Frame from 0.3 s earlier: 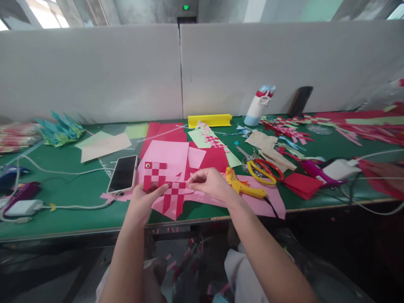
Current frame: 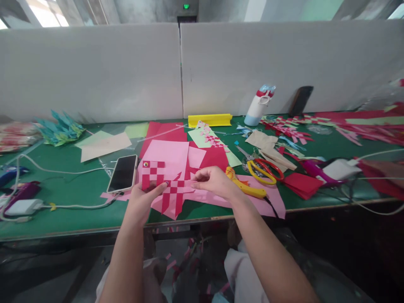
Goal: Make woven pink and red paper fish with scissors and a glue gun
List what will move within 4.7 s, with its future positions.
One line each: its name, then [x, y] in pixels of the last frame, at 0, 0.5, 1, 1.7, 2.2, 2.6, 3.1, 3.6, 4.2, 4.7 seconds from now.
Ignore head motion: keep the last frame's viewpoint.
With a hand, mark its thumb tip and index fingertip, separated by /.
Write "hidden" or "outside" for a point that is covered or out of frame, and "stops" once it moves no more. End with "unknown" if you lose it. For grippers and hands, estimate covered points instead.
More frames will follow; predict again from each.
woven pink and red paper fish: [165, 183] [166, 184] [173, 188] [171, 188] [164, 182] [163, 180] [174, 188] [179, 190] [183, 184] [182, 183]
left hand: [167, 184]/[163, 181] [168, 186]/[165, 181] [178, 190]/[173, 191] [177, 189]/[172, 190] [166, 182]/[161, 181] [164, 178]/[157, 179] [179, 191]/[175, 192] [175, 186]/[173, 188] [163, 178]/[166, 185] [179, 189]/[176, 191]
right hand: [189, 186]/[191, 185] [189, 176]/[191, 181] [183, 179]/[184, 177] [189, 175]/[190, 175] [209, 178]/[210, 178] [194, 217]/[199, 219] [180, 184]/[183, 179] [179, 181]/[186, 188] [183, 174]/[190, 181] [184, 172]/[189, 178]

